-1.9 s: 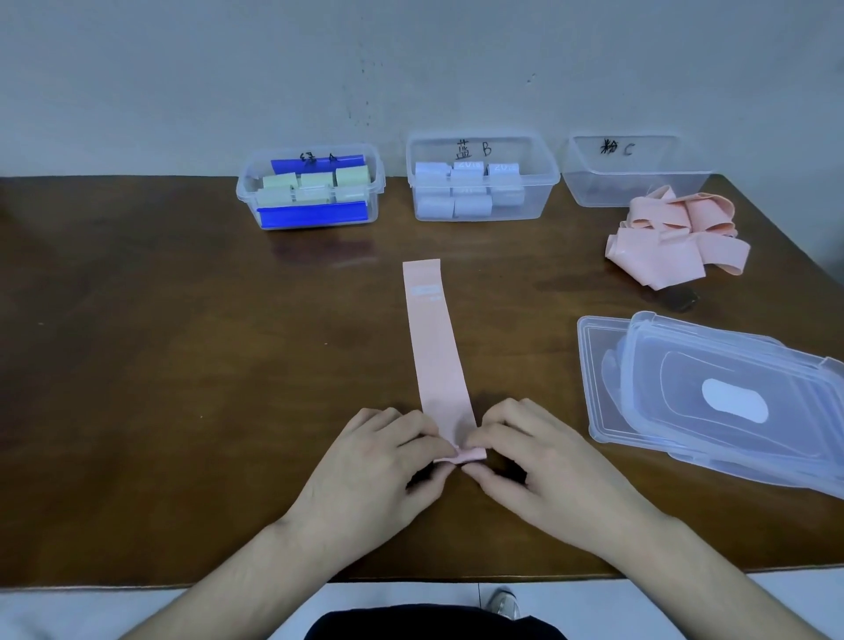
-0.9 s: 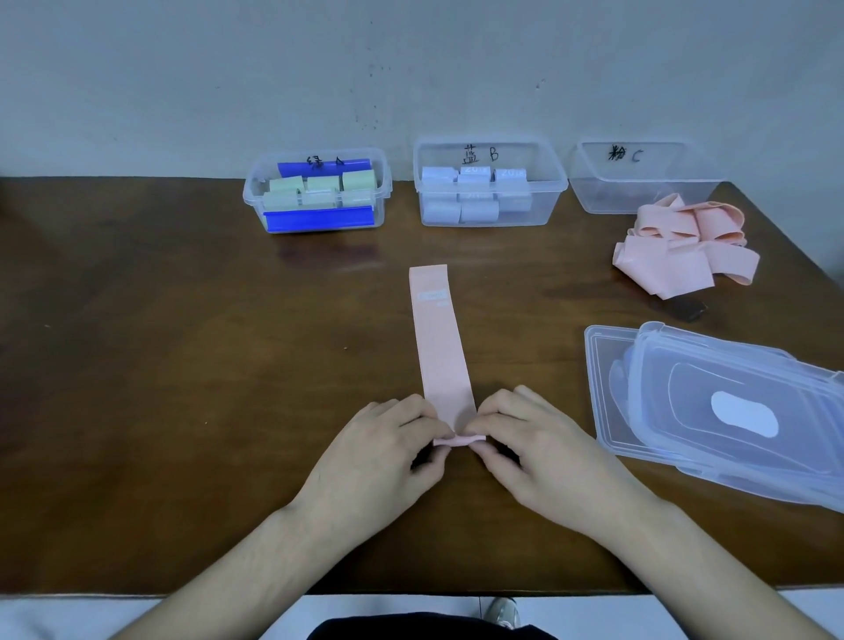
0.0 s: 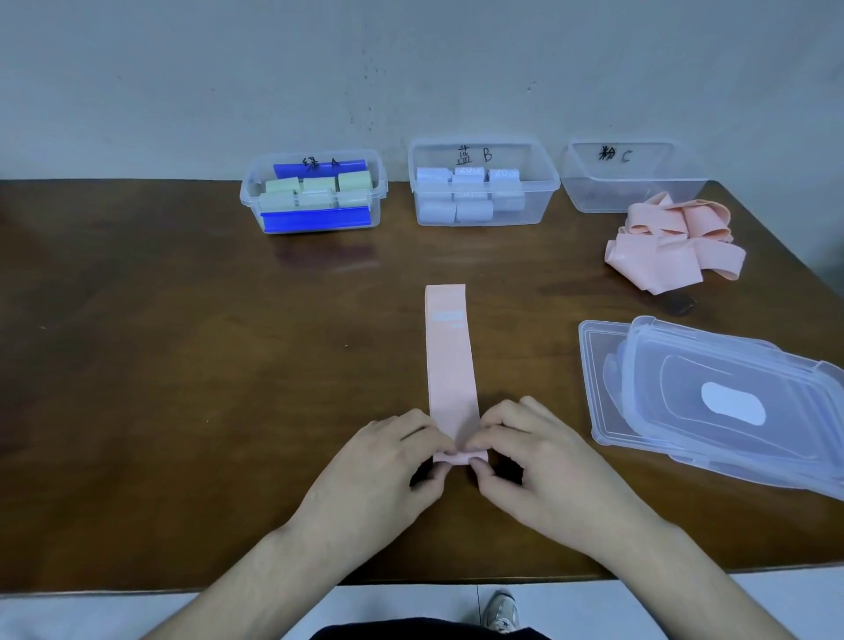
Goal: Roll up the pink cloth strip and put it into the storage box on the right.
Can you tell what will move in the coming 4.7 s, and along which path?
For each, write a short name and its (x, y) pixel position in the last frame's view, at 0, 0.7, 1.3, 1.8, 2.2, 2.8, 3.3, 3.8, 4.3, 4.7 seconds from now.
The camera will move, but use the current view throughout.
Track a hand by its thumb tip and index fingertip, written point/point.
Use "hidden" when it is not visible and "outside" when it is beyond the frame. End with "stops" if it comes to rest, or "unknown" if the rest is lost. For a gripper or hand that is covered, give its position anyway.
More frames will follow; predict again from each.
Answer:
pink cloth strip: (451, 373) (450, 362) (449, 351) (448, 346) (451, 369) (451, 380) (449, 372) (449, 364) (449, 367) (460, 405)
left hand: (448, 471)/(456, 457) (446, 452)/(456, 440) (442, 433)/(452, 422) (441, 418)/(449, 403) (444, 436)/(454, 421) (454, 453)/(457, 426) (444, 425)/(451, 408) (446, 415)/(453, 404) (446, 413)/(456, 396) (451, 455)/(461, 440)
right hand: (473, 465)/(458, 456) (471, 442)/(457, 430) (470, 417)/(459, 409) (464, 415)/(455, 402) (468, 436)/(455, 428) (468, 447)/(452, 435) (462, 435)/(450, 412) (462, 411)/(444, 397) (462, 414)/(450, 402) (474, 455)/(454, 436)

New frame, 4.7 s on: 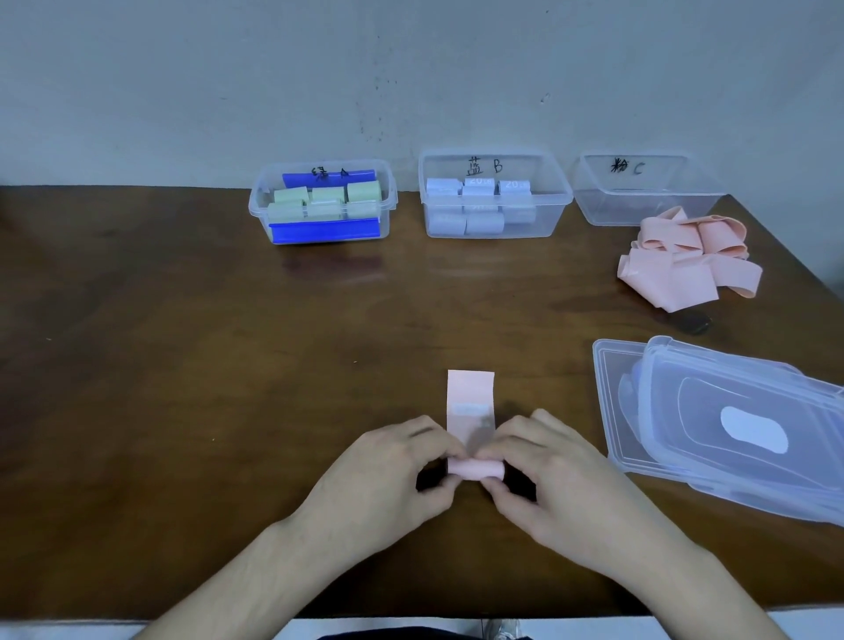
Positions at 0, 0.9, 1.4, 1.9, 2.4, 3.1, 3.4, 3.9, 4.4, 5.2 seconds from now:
pink cloth strip: (472, 428) (471, 413) (472, 407) (471, 400) (472, 401) (479, 441) (480, 434) (499, 397) (568, 312) (687, 195)
left hand: (464, 481)/(474, 464) (459, 447)/(474, 430) (452, 441)/(466, 423) (458, 430)/(473, 406) (460, 410)/(474, 388) (469, 449)/(482, 417) (470, 447)/(483, 413) (478, 396)/(499, 356) (574, 326)/(589, 275) (695, 195)/(679, 189)
right hand: (487, 482)/(466, 460) (482, 457)/(471, 437) (483, 441)/(468, 413) (478, 422)/(471, 403) (480, 418)/(470, 396) (496, 458)/(479, 432) (500, 450)/(485, 429) (508, 424)/(502, 398) (572, 361)/(575, 333) (682, 204)/(673, 188)

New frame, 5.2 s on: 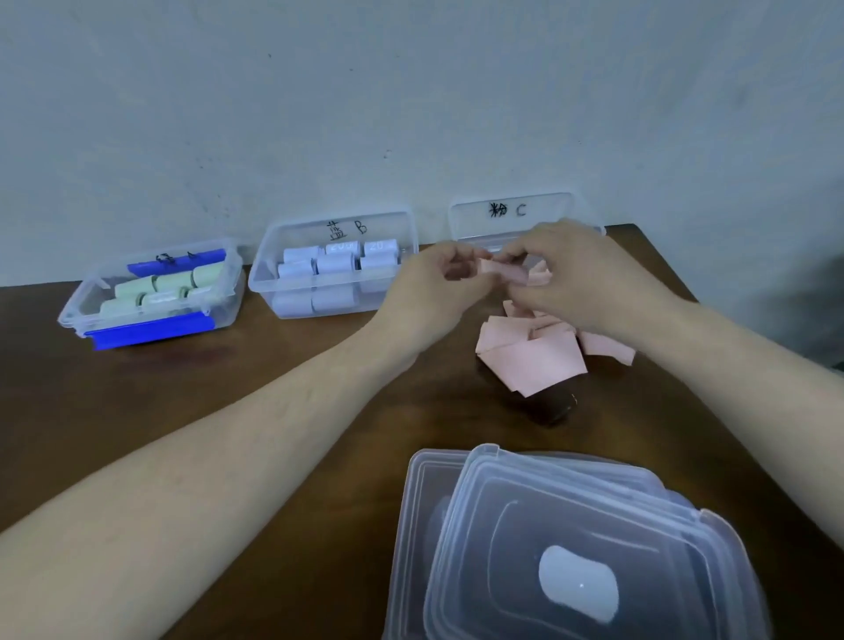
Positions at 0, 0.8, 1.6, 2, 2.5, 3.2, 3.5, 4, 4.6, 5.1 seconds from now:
pink cloth strip: (502, 271) (472, 232) (470, 236) (476, 239) (478, 229) (473, 231) stops
left hand: (503, 273)/(492, 265) (452, 253)/(473, 235) (453, 261)/(466, 250) (463, 266)/(471, 260) (464, 266)/(469, 258) (462, 265)/(465, 258) (462, 265)/(466, 261) (463, 264)/(470, 258) stops
right hand: (499, 281)/(493, 260) (472, 235)/(474, 234) (476, 230)/(486, 228) (489, 229)/(485, 224) (499, 224)/(500, 220) (484, 239)/(491, 232) (491, 239)/(498, 239) (471, 245)/(470, 232) (475, 236)/(477, 228) (481, 243)/(478, 218)

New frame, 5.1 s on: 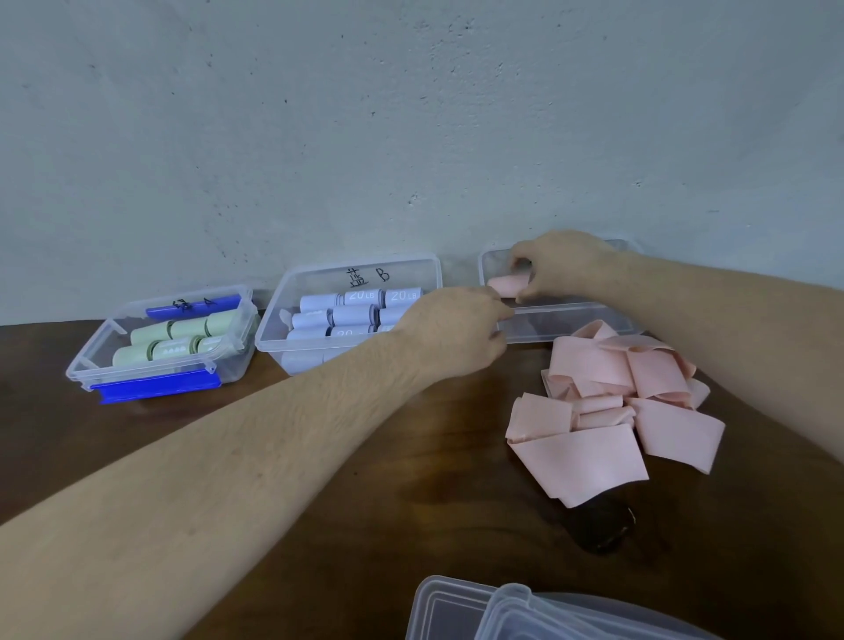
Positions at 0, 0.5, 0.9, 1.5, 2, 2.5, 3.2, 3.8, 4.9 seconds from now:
pink cloth strip: hidden hidden (594, 364) (611, 341) (347, 417) (160, 509) (256, 592) outside outside
left hand: (498, 324)/(503, 315) (504, 331)/(512, 329) (554, 390)/(557, 385) (587, 400)/(545, 337) (300, 351)/(322, 336) (106, 400)/(131, 378) (225, 489)/(243, 449) outside outside
right hand: (517, 294)/(514, 264) (548, 258)/(548, 259) (612, 352)/(619, 334) (619, 297)/(642, 328) (317, 426)/(348, 404) (134, 549)/(149, 520) (231, 604)/(269, 514) outside outside

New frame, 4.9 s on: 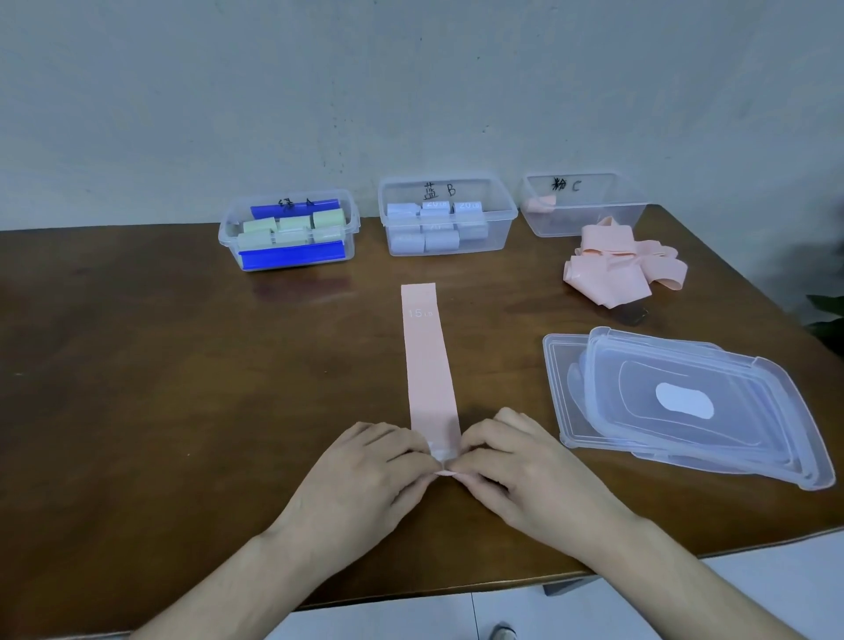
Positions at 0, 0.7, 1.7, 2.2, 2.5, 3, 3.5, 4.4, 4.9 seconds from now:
pink cloth strip: (429, 376) (428, 383) (426, 370) (426, 363) (424, 361) (427, 366) (429, 372) (428, 362) (428, 356)
left hand: (436, 474)/(447, 476) (435, 481)/(443, 473) (431, 460)/(439, 452) (430, 448)/(442, 439) (422, 445)/(434, 439) (426, 454)/(437, 444) (427, 452)/(438, 438) (425, 420)/(440, 410) (426, 415)/(438, 404)
right hand: (457, 474)/(444, 469) (451, 474)/(443, 477) (444, 456)/(434, 454) (445, 448)/(433, 441) (446, 436)/(431, 431) (442, 446)/(428, 438) (444, 447)/(436, 442) (445, 428)/(431, 415) (445, 416)/(432, 407)

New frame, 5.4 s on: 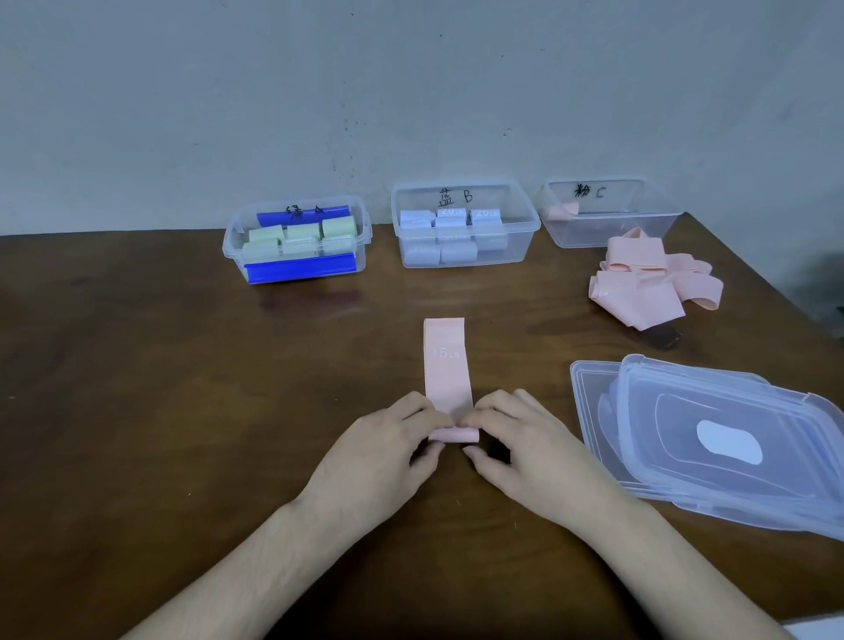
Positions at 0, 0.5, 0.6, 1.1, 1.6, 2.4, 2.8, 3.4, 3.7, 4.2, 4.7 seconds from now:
pink cloth strip: (448, 380) (452, 400) (452, 417) (451, 417) (450, 410) (448, 397) (447, 391) (448, 393) (463, 448) (463, 454) (462, 447)
left hand: (447, 441)/(461, 425) (444, 468)/(459, 456) (447, 492)/(462, 479) (449, 480)/(462, 462) (444, 454)/(459, 435) (441, 441)/(451, 426) (432, 420)/(451, 403) (432, 419)/(446, 400) (453, 478)/(468, 448) (453, 479)/(464, 452) (446, 458)/(462, 435)
right hand: (467, 449)/(451, 427) (465, 463)/(454, 453) (469, 482)/(455, 472) (470, 478)/(459, 465) (467, 468)/(451, 449) (462, 437)/(448, 424) (460, 431)/(442, 411) (459, 418)/(441, 396) (473, 477)/(448, 446) (473, 480)/(460, 462) (471, 465)/(457, 443)

